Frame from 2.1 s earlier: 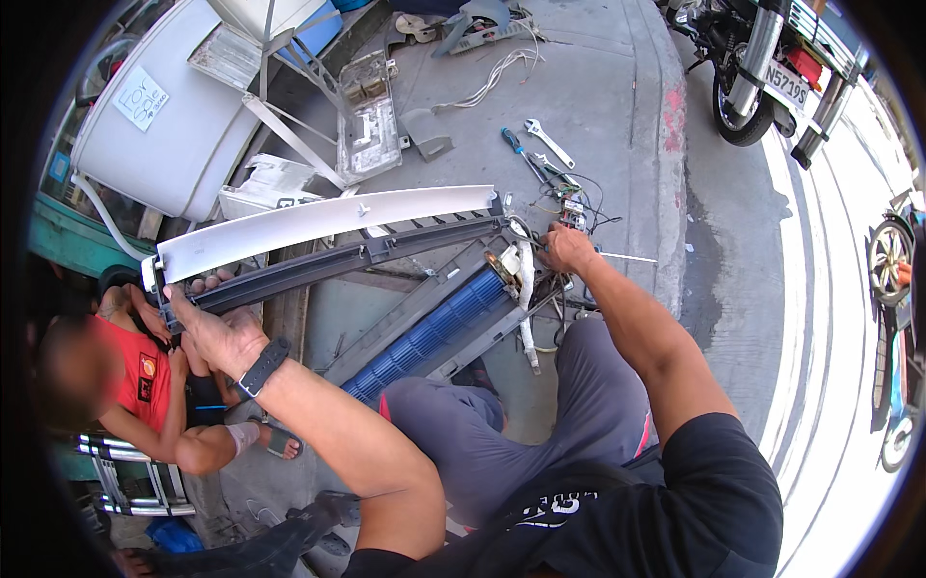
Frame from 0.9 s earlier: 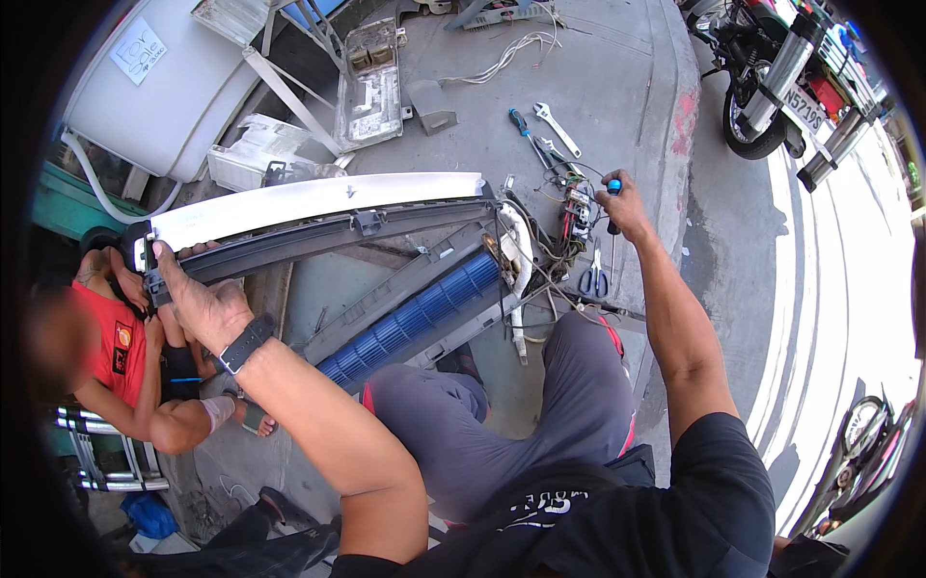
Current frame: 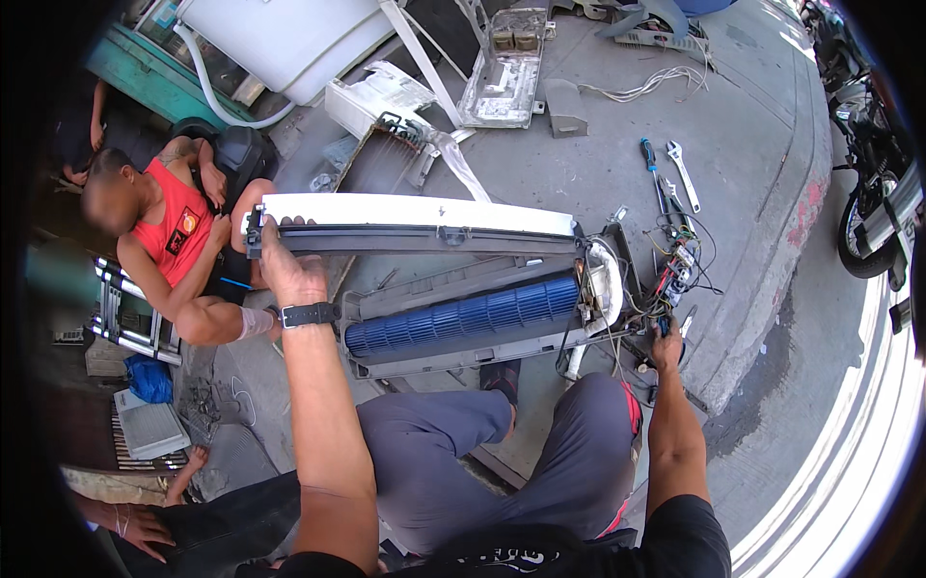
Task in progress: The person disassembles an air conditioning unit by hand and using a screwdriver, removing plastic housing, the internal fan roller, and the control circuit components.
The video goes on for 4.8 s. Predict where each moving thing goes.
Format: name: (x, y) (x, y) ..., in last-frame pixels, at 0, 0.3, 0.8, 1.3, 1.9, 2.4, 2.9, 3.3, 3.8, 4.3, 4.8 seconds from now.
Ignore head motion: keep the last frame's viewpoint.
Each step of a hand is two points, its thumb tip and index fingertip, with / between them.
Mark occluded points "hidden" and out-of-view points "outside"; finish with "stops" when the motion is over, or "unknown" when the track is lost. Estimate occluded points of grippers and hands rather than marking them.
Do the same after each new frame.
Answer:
white and dark grey louver assembly: (415, 227) (415, 222) (421, 219) (428, 203) (415, 202) (410, 199) (413, 200) (404, 203) (380, 200) (377, 197) (350, 235)
small blue-handled screwdriver: (663, 327) (697, 310) stops
dark-handled scissors: (683, 332) (697, 333) (691, 336) (684, 369) (653, 337) (645, 334) (631, 329) (635, 328) (613, 322) (641, 307) (624, 302)
left hand: (268, 215)/(273, 211) (265, 228)/(272, 216) (260, 218)/(269, 214) (245, 214)/(256, 201) (211, 208)/(235, 210) (211, 205)/(243, 184) (220, 206)/(237, 200) (221, 207)/(238, 205) (187, 222)/(196, 217) (155, 230)/(171, 221) (85, 313)/(106, 307)
right hand: (655, 325)/(668, 315) (678, 342)/(699, 337) (679, 352)/(700, 343) (682, 365)/(682, 355) (634, 308)/(628, 320) (630, 302)/(627, 314) (613, 302)/(619, 316) (620, 297)/(618, 305) (599, 293)/(597, 299) (620, 291)/(636, 284) (606, 299)/(619, 273)

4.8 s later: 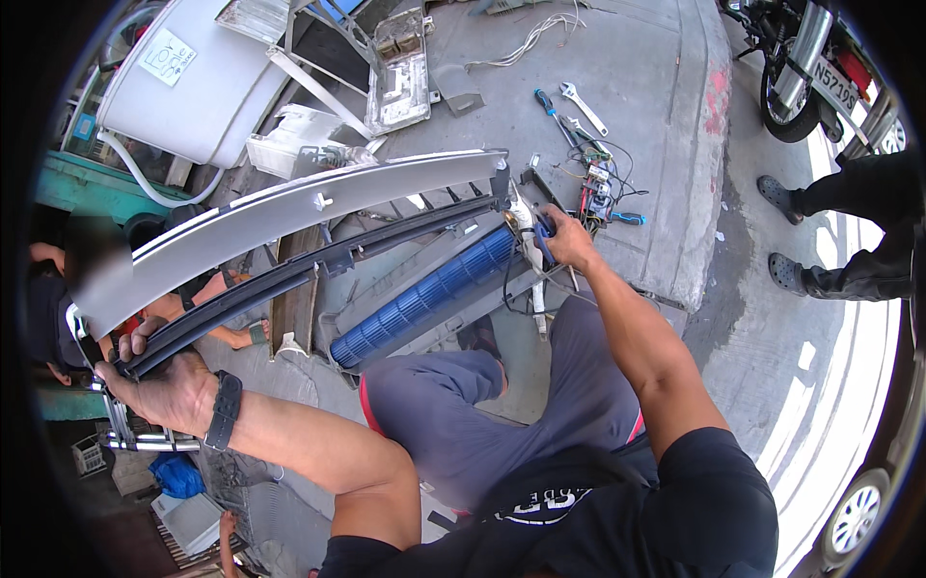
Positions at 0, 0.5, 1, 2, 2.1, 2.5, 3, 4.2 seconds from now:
white and dark grey louver assembly: (297, 238) (221, 178) (101, 88) (320, 151) (316, 163) (329, 168) (362, 130) (311, 173)
dark-handled scissors: (541, 224) (620, 197) (576, 207) (644, 278) (637, 267) (625, 253) hidden hidden
white wrapped drain hose: (531, 249) (521, 250) (428, 62) (533, 142) (523, 143) (534, 148) (568, 158) (514, 168)
right hand: (537, 235)/(543, 209) (605, 203)/(610, 184) (564, 222)/(570, 193) (645, 289)/(655, 278) (640, 278)/(645, 260) (629, 239)/(631, 238) (566, 55)/(560, 59) (435, 106)/(437, 92)

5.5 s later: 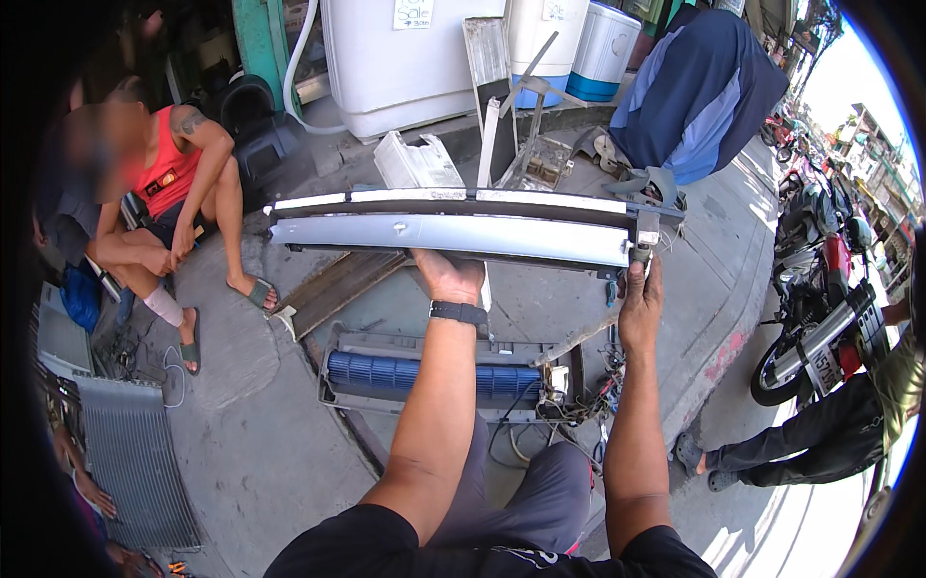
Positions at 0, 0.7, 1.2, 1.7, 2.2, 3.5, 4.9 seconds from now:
white and dark grey louver assembly: (456, 228) (471, 198) (459, 209) (488, 230) (456, 225) (559, 321) (568, 331)
white wrapped drain hose: hidden (612, 367) (598, 364) (595, 339) (581, 369) (690, 297) (699, 345)
left hand: (404, 219)/(434, 199) (447, 198)/(463, 190) (414, 213)/(425, 196) (377, 229)/(415, 196) (352, 230)/(380, 195) (603, 328)/(593, 285) (610, 314)/(589, 301)
right hand: (635, 262)/(640, 246) (617, 287)/(643, 270) (581, 293)/(618, 273) (630, 286)/(607, 270) (587, 281)/(597, 275) (595, 321)/(603, 297) (601, 331)/(609, 313)

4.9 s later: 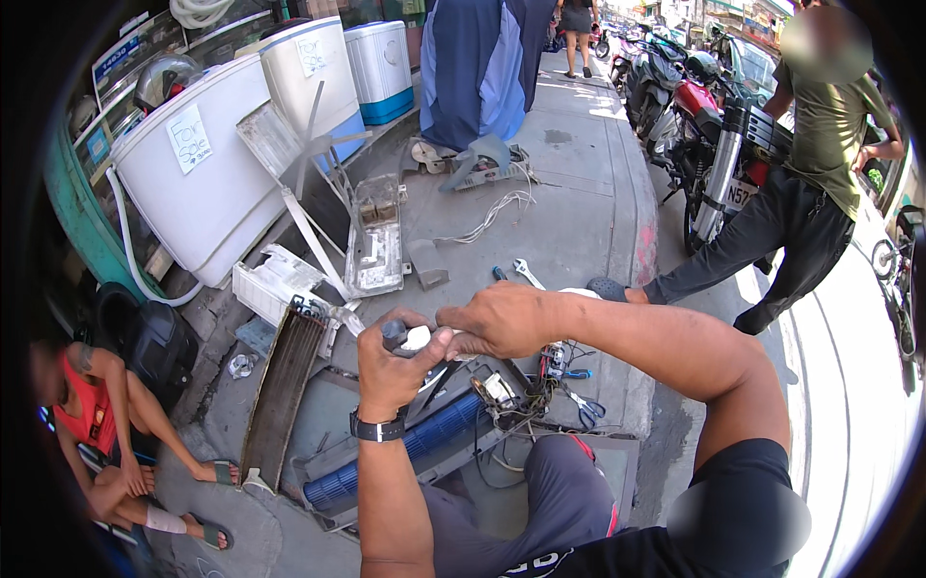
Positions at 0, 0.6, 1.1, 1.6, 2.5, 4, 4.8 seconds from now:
white and dark grey louver assembly: (422, 373) (423, 359) (420, 363) (425, 366) (411, 363) (406, 363) (374, 359)
white wrapped drain hose: (567, 295) (562, 256) (571, 266) (550, 245) (532, 244) (541, 285) (522, 233)
left hand: (450, 332)/(427, 332) (442, 311)/(424, 317) (438, 315)/(416, 316) (442, 327)/(424, 324) (438, 323)/(420, 312) (415, 325)/(401, 314) (361, 313)/(354, 301)
right hand: (452, 354)/(457, 327) (450, 329)/(461, 298) (445, 332)/(455, 302) (450, 341)/(456, 309) (446, 335)/(445, 303) (431, 334)/(433, 305) (528, 218)/(525, 195)

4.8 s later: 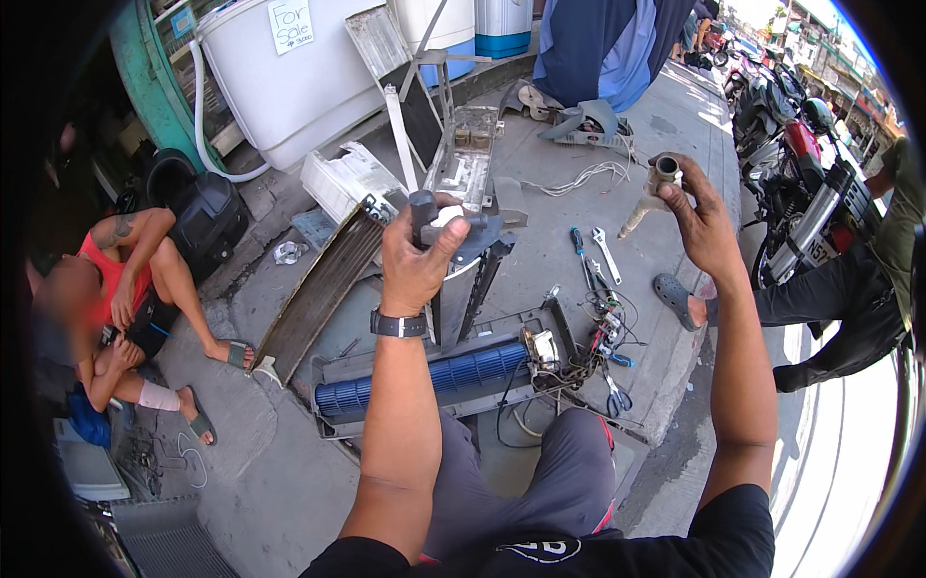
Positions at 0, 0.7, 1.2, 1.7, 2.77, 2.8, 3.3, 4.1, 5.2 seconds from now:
white and dark grey louver assembly: (460, 275) (464, 261) (496, 282) (479, 270) (425, 201) (425, 201) (423, 210) (558, 248) (513, 231)
white wrapped drain hose: (648, 199) (592, 207) (598, 226) (560, 317) (592, 226) (585, 223) (524, 236) hidden hidden
left hand: (466, 221)/(455, 208) (466, 202)/(465, 207) (524, 228)/(516, 221) (516, 275)/(480, 197) (470, 202)/(393, 185) (470, 201)/(393, 186) (435, 203)/(373, 179) (485, 184)/(447, 178) (497, 226)/(467, 205)
right hand: (662, 186)/(660, 164) (598, 257)/(609, 230) (561, 252)/(564, 218) (535, 239)/(555, 209) (594, 272)/(597, 254) (587, 271)/(589, 253) (507, 326)/(513, 292) (663, 361)/(640, 360) (565, 329)/(548, 331)

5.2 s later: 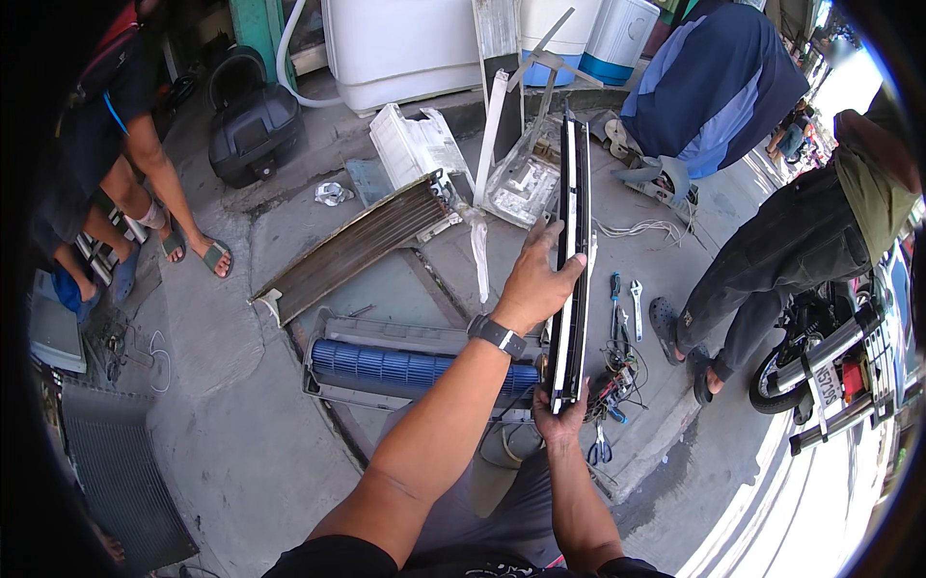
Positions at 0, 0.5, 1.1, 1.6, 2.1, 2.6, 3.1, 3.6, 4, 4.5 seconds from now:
white and dark grey louver assembly: (570, 260) (557, 193) (536, 196) stops
left hand: (580, 258)/(555, 224) (600, 285)/(588, 245) (597, 262)/(586, 227) (582, 258)/(569, 226) (553, 260)/(541, 229) (520, 244)/(506, 213) (477, 399)/(495, 359) (498, 402)/(515, 363) stops
right hand: (590, 374)/(574, 370) (524, 255)/(503, 248) (526, 361)/(531, 355) (536, 400)/(544, 390) (539, 397)/(554, 384) (540, 407)/(559, 389) (550, 397)/(566, 381) (543, 363)/(548, 362) stops

